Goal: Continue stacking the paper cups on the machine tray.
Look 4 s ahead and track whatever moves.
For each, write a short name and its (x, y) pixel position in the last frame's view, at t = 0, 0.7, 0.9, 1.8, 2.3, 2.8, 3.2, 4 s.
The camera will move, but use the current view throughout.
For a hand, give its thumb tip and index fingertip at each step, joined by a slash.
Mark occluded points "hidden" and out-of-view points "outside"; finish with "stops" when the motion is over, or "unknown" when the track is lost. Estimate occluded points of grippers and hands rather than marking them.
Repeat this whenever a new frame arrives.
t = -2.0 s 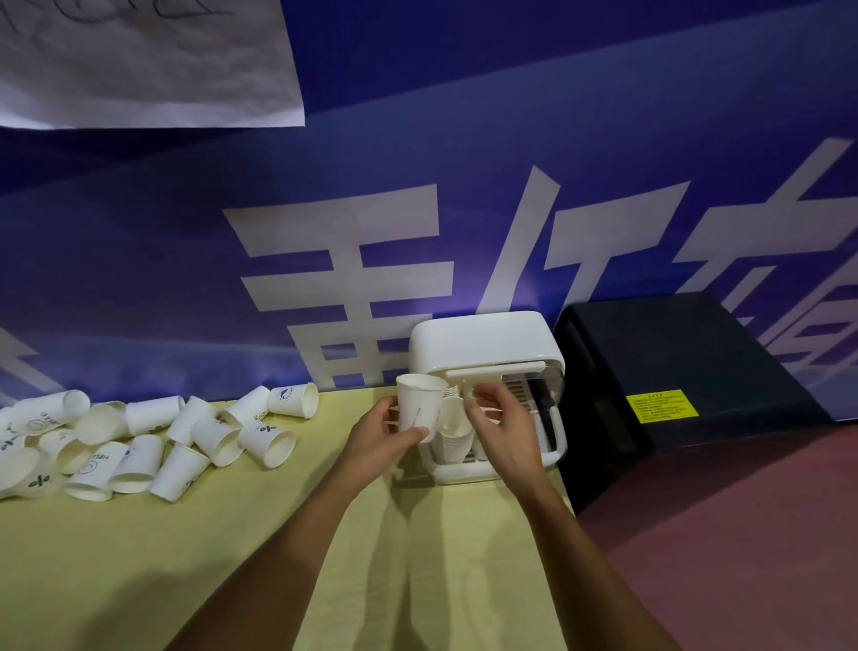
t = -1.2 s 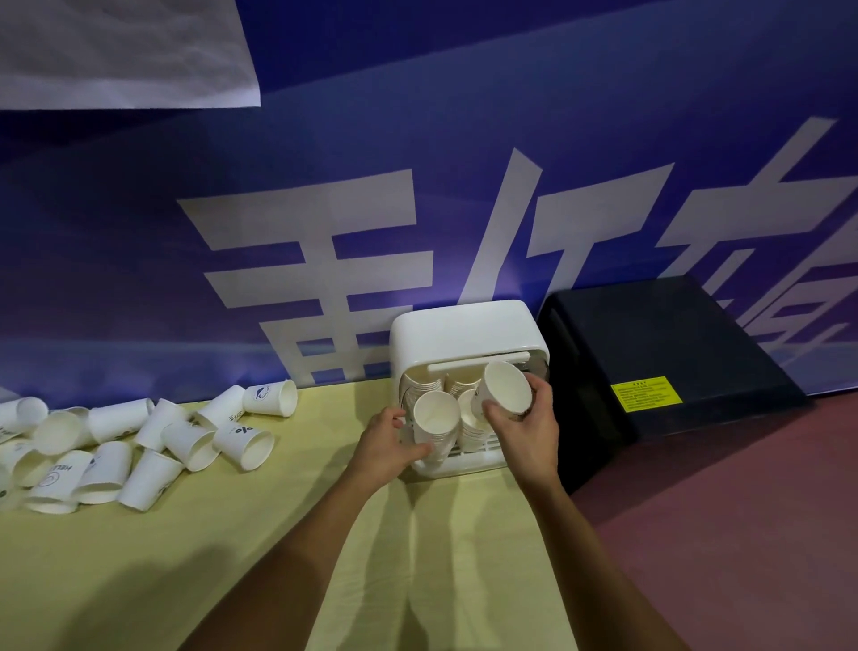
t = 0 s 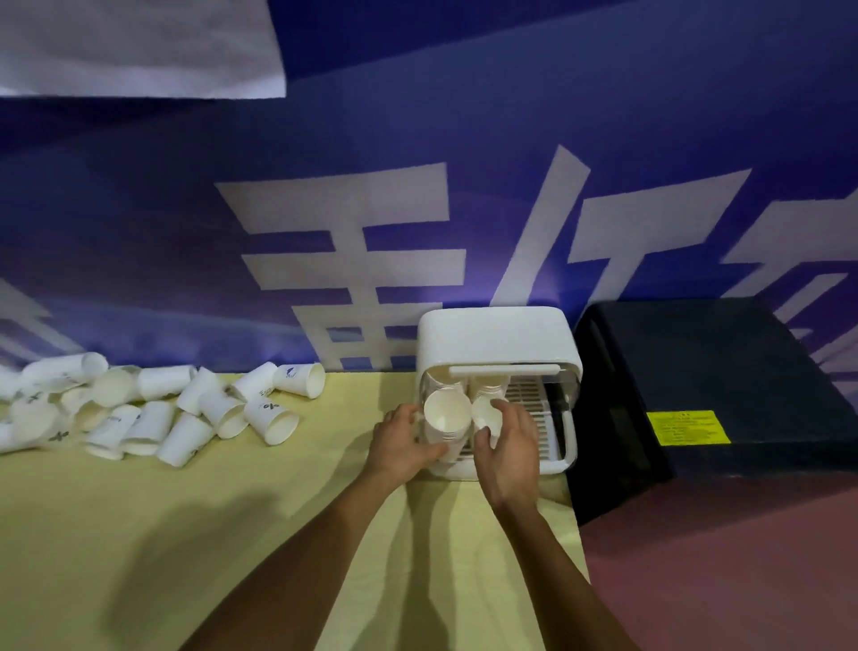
white paper cup with HELLO smiley: (64, 372) (64, 372) (64, 372) (66, 372) (54, 376) (85, 375) (169, 400) (433, 406)
white paper cup with black print: (7, 436) (7, 436) (7, 436) (9, 433) outside outside (64, 444) (357, 406)
left hand: (450, 449)/(417, 407) (192, 463)/(191, 455) (101, 475)/(99, 467) (3, 429)/outside outside outside (79, 455)/(59, 417) (366, 424)/(356, 378)
right hand: (484, 431)/(493, 404) (217, 469)/(237, 430) (123, 473)/(147, 431) (57, 381)/(57, 354) (37, 388)/(48, 357) (60, 398)/(84, 362) (139, 428)/(171, 390) (412, 437)/(454, 374)

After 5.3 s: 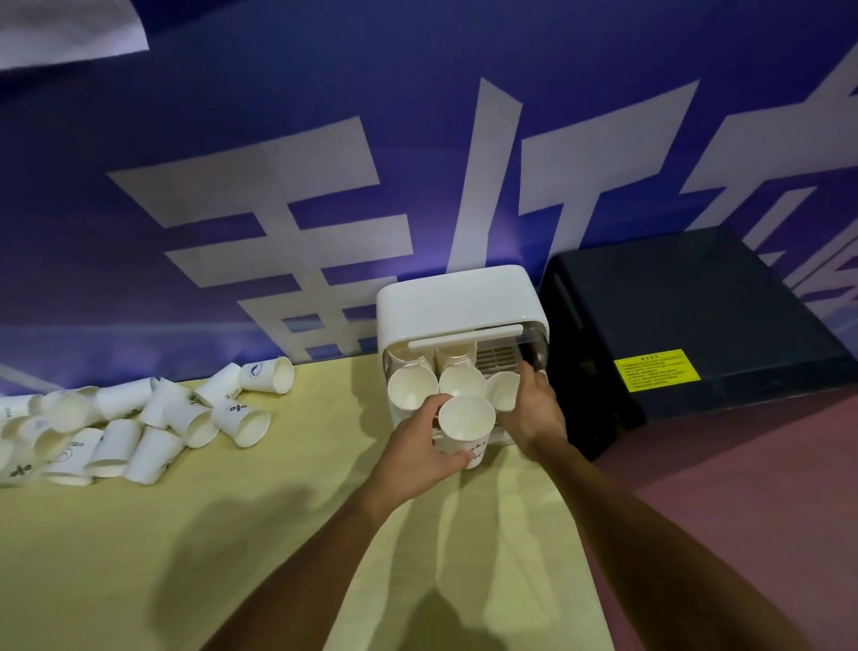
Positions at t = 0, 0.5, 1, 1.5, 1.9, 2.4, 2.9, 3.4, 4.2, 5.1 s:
white paper cup with black print: (465, 427) (474, 427) (488, 404) (513, 386) (512, 391) stops
white paper cup: (153, 456) (153, 456) (153, 456) (153, 456) (153, 456) (153, 456) (153, 456) (153, 456) (174, 447) (200, 427)
white paper cup with percent sign: (241, 423) (241, 423) (241, 423) (241, 423) (241, 423) (241, 423) (241, 423) (241, 423) (236, 423) (260, 411)
left hand: (472, 455)/(458, 403) (480, 454)/(468, 399) (501, 433)/(481, 382) (485, 447)/(465, 405) (490, 440)/(470, 401) (450, 449)/(443, 424) (240, 466)/(241, 445) (149, 468)/(141, 453) (169, 464)/(155, 440) (209, 441)/(189, 409)
right hand: (497, 410)/(519, 367) (510, 398)/(532, 364) (474, 413)/(495, 382) (500, 406)/(524, 367) (505, 405)/(533, 374) (451, 394)/(448, 388) (282, 428)/(296, 412) (203, 447)/(234, 412) (226, 445)/(254, 413) (237, 425)/(281, 381)

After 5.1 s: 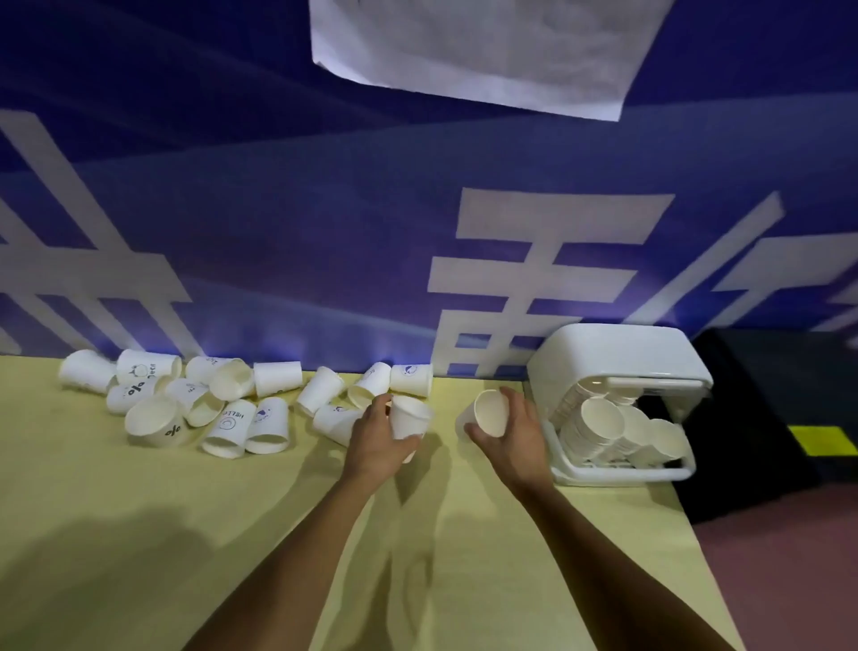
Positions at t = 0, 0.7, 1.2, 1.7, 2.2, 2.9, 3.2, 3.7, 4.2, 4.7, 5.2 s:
white paper cup: (409, 419) (623, 403) (669, 415) (657, 414) (675, 417) (675, 422) (666, 429) (667, 440) stops
white paper cup with percent sign: (485, 415) (710, 417) (709, 430) (679, 434) (723, 453) hidden hidden hidden hidden hidden hidden
left hand: (425, 434)/(394, 400) (654, 424)/(615, 373) (701, 441)/(668, 387) (689, 436)/(659, 386) (713, 440)/(681, 393) (667, 430)/(652, 396) (659, 426)/(647, 395) (606, 425)/(591, 399) (419, 465)/(395, 441) (297, 456)/(250, 431) (289, 429)/(243, 428)
right hand: (465, 424)/(500, 391) (690, 423)/(725, 395) (690, 438)/(711, 410) (666, 447)/(678, 420) (707, 415)/(698, 398) (678, 432)/(695, 402) (669, 429)/(685, 403) (625, 414)/(626, 395) (456, 456)/(461, 424) (347, 446)/(359, 400) (339, 440)/(360, 410)

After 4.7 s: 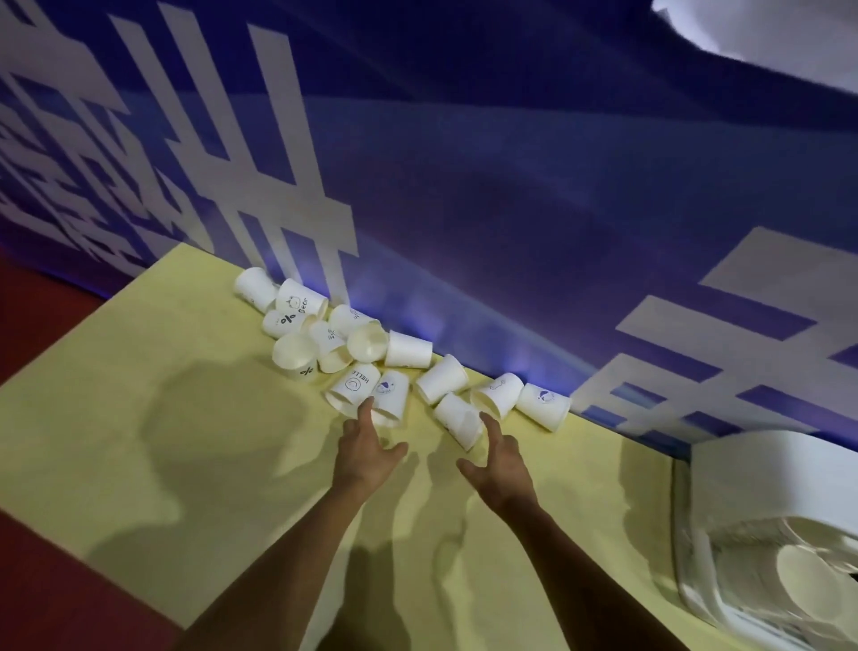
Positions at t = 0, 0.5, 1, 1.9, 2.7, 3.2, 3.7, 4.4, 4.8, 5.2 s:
white paper cup with blue logo: (389, 399) (387, 395) (401, 404) (618, 489) outside outside outside outside outside outside
white paper cup with blue logo: (459, 420) (461, 425) (481, 436) (707, 526) outside outside outside hidden hidden hidden
left hand: (407, 447)/(370, 402) (404, 413)/(364, 392) (416, 420)/(375, 397) (653, 510)/(615, 450) outside outside outside outside outside outside
right hand: (458, 459)/(484, 413) (448, 443)/(478, 419) (467, 447)/(505, 427) (695, 540)/(739, 499) outside outside outside outside outside outside

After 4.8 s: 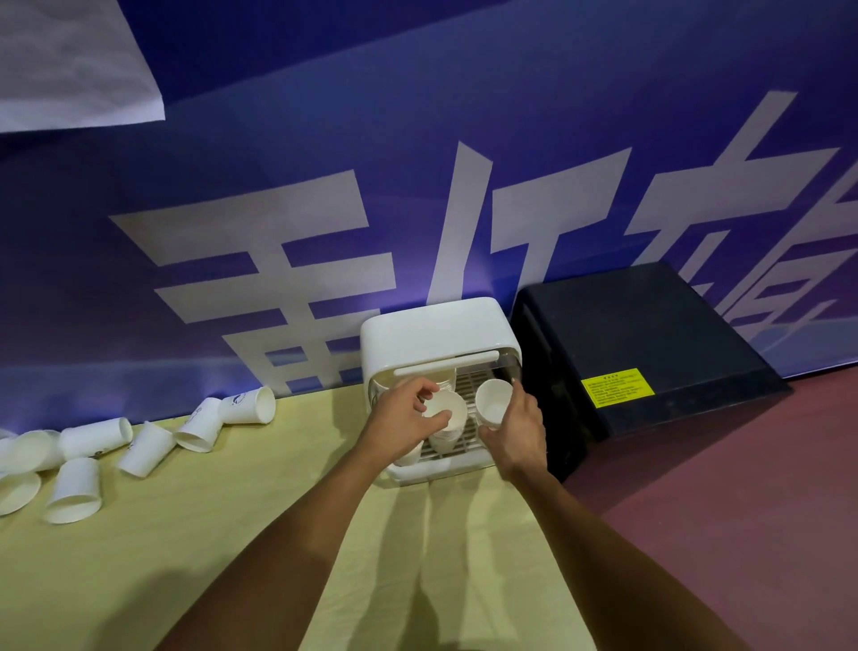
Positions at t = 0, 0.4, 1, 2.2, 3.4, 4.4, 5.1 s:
white paper cup with HELLO smiley: (74, 490) (74, 490) (74, 490) (105, 481) (126, 463) (318, 441) (401, 408)
white paper cup with blue logo: (145, 450) (145, 450) (145, 450) (139, 447) (159, 445) (360, 424) (499, 394)
left hand: (450, 414)/(439, 389) (438, 410)/(432, 392) (259, 450)/(255, 436) (67, 486)/(39, 500) (89, 480)/(86, 460) (322, 430)/(309, 423) (401, 406)/(379, 391)
right hand: (479, 425)/(518, 383) (472, 406)/(467, 394) (286, 454)/(281, 443) (107, 474)/(153, 423) (115, 479)/(175, 418) (330, 451)/(370, 405) (488, 421)/(513, 374)

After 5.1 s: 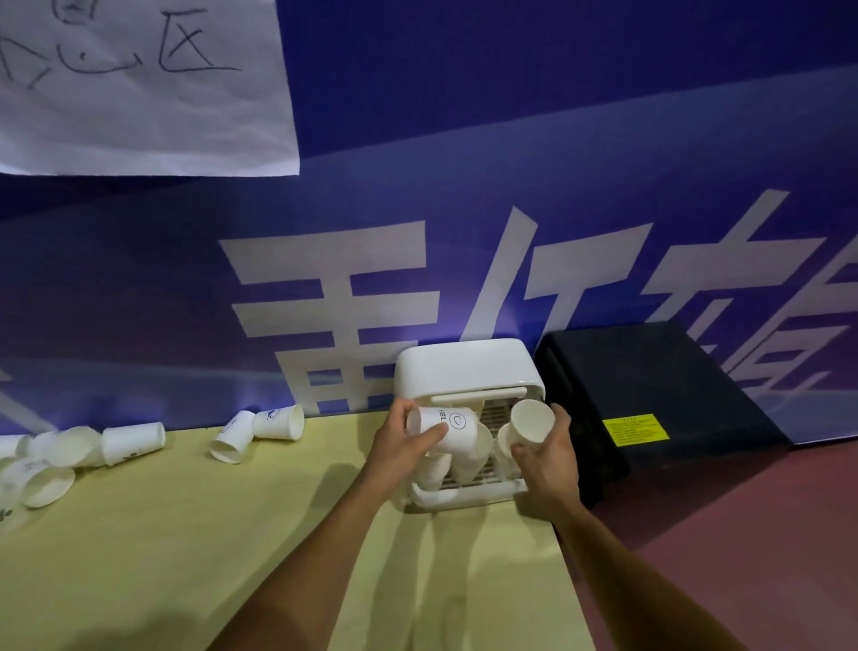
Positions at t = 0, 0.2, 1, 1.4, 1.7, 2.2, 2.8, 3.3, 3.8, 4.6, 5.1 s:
white paper cup with HELLO smiley: (442, 430) (460, 428) (480, 426) (544, 420) (537, 427) (521, 437) (506, 450) hidden hidden hidden hidden
white paper cup with blue logo: (528, 425) (523, 427) (520, 438) (518, 444) hidden hidden hidden hidden hidden hidden hidden
left hand: (444, 427)/(424, 412) (458, 437)/(431, 425) (483, 442)/(453, 432) (467, 434)/(456, 425) (453, 433)/(445, 425) (454, 442)/(447, 435) (326, 495)/(317, 489) (67, 534)/(54, 531) outside outside outside
right hand: (518, 450)/(542, 408) (515, 450)/(538, 408) (496, 403)/(496, 410) (526, 426)/(551, 405) (516, 434)/(543, 408) (510, 445)/(517, 418) (366, 459)/(365, 440) (144, 498)/(151, 471) (31, 503)/(56, 468) (35, 470)/(68, 436) (61, 469)/(101, 420)

